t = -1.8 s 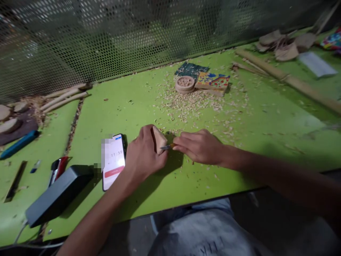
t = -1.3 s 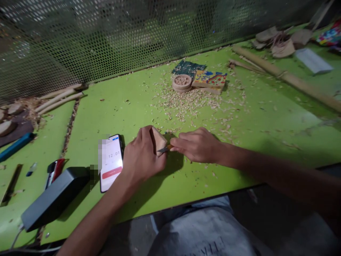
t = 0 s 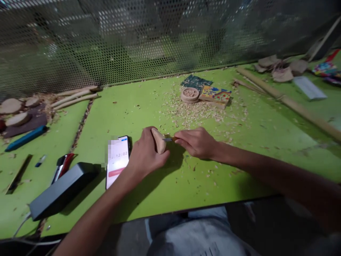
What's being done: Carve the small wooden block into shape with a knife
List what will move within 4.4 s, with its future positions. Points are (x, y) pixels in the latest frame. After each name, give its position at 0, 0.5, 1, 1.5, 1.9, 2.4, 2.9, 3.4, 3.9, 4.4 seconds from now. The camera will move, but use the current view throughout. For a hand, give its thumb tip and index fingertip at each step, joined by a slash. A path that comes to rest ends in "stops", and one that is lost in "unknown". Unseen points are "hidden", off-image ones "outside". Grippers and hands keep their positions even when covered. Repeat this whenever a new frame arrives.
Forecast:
small wooden block: (159, 141) (160, 140) (161, 140) (160, 139) (158, 138) (154, 136) (155, 140) (164, 146) stops
carving knife with yellow handle: (174, 139) (172, 145) (172, 147) (171, 144) (171, 142) (169, 137) (183, 116) (175, 148) (174, 152) (177, 149)
left hand: (165, 148)/(157, 133) (166, 148)/(155, 129) (166, 148)/(155, 126) (165, 147)/(154, 127) (163, 149)/(153, 128) (160, 145)/(149, 125) (161, 149)/(151, 131) (168, 155)/(162, 139) (169, 154)/(164, 135) (176, 154)/(176, 143)
right hand: (175, 142)/(174, 139) (173, 148)/(174, 144) (175, 149)/(174, 143) (174, 147)/(175, 142) (174, 144)/(174, 139) (170, 141)/(173, 138) (185, 118)/(183, 117) (177, 151)/(178, 148) (177, 154)/(180, 150) (179, 152)/(178, 148)

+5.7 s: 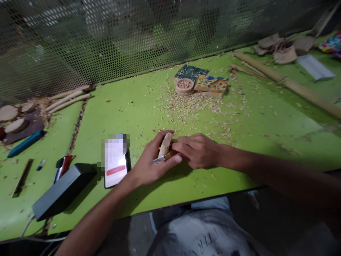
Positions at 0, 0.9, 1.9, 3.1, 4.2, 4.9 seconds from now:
left hand: (182, 157)/(176, 135) (181, 159)/(176, 138) (183, 163)/(176, 144) (182, 159)/(177, 148) (182, 155)/(177, 146) (182, 157)/(174, 141)

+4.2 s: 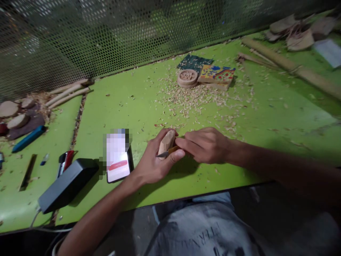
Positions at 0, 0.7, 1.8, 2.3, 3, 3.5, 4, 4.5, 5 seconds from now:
carving knife with yellow handle: (172, 151) (173, 151) (173, 153) (174, 155) (172, 153) (172, 144) (173, 151) (172, 152) (172, 149)
left hand: (185, 151)/(180, 141) (185, 153)/(176, 136) (186, 154)/(175, 132) (186, 156)/(175, 131) (184, 153)/(175, 136) (182, 152)/(176, 138) (176, 164)/(180, 138) (174, 155)/(174, 133) (173, 155)/(174, 126)
right hand: (181, 148)/(177, 142) (181, 149)/(177, 144) (182, 151)/(178, 147) (183, 152)/(178, 148) (183, 148)/(174, 144) (182, 143)/(176, 135) (177, 155)/(178, 146) (176, 155)/(179, 147) (178, 152)/(180, 146)

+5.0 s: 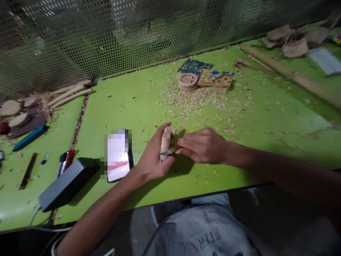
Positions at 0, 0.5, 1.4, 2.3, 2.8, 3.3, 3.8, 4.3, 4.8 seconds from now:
small wooden block: (166, 143) (168, 143) (171, 146) (173, 149) (170, 147) stops
carving knife with yellow handle: (173, 150) (176, 140) (179, 139) (179, 155) (183, 155) (181, 153) (181, 151) (181, 153) (179, 157)
left hand: (173, 155)/(175, 128) (173, 152)/(176, 128) (185, 153)/(179, 140) (176, 159)/(178, 145) (176, 158)/(174, 133) (177, 158)/(176, 135) (173, 156)/(175, 132) (174, 156)/(175, 134) (176, 157)/(176, 137)
right hand: (178, 152)/(180, 146) (178, 143)/(181, 141) (181, 142)/(184, 142) (183, 155)/(188, 154) (186, 157)/(188, 154) (185, 155)/(188, 153) (184, 154)/(186, 151) (184, 154)/(186, 151) (185, 159)/(182, 153)

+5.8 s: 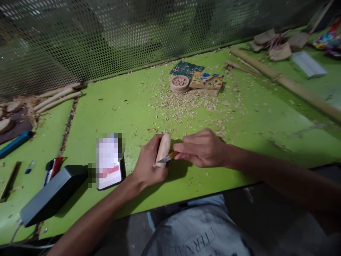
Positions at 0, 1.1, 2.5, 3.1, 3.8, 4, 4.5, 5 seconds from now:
small wooden block: (163, 149) (162, 147) (159, 146) (158, 148) (159, 149) (172, 168) (162, 148) (160, 148)
carving knife with yellow handle: (170, 156) (171, 144) (168, 152) (169, 157) (169, 154) (195, 106) (173, 152) (173, 153)
left hand: (169, 157)/(168, 144) (165, 159)/(168, 151) (161, 152)/(157, 137) (161, 156)/(158, 137) (164, 160)/(161, 142) (167, 173)/(169, 147) (162, 157)/(160, 134) (159, 157)/(157, 133)
right hand: (177, 158)/(173, 150) (176, 147)/(174, 144) (172, 154)/(173, 151) (175, 159)/(173, 153) (175, 147)/(173, 145) (191, 114)/(189, 116) (176, 155)/(176, 151) (177, 154)/(178, 150)

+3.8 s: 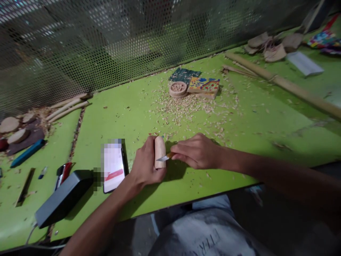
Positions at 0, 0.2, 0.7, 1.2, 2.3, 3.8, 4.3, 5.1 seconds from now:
small wooden block: (160, 152) (173, 170) (163, 152) (161, 151) (160, 154) (158, 153) (161, 155) (162, 154)
carving knife with yellow handle: (169, 156) (192, 110) (173, 155) (173, 156) (171, 160) (173, 150) (169, 164) (171, 157)
left hand: (165, 163)/(162, 146) (169, 175)/(169, 150) (163, 160)/(160, 138) (160, 160)/(157, 137) (162, 161)/(159, 139) (160, 160)/(159, 141) (167, 164)/(166, 144) (165, 165)/(166, 152)
right hand: (174, 150)/(173, 148) (188, 118)/(187, 120) (176, 157)/(176, 154) (176, 157)/(178, 153) (174, 161)/(176, 156) (177, 149)/(177, 146) (172, 166)/(175, 162) (174, 159)/(175, 153)

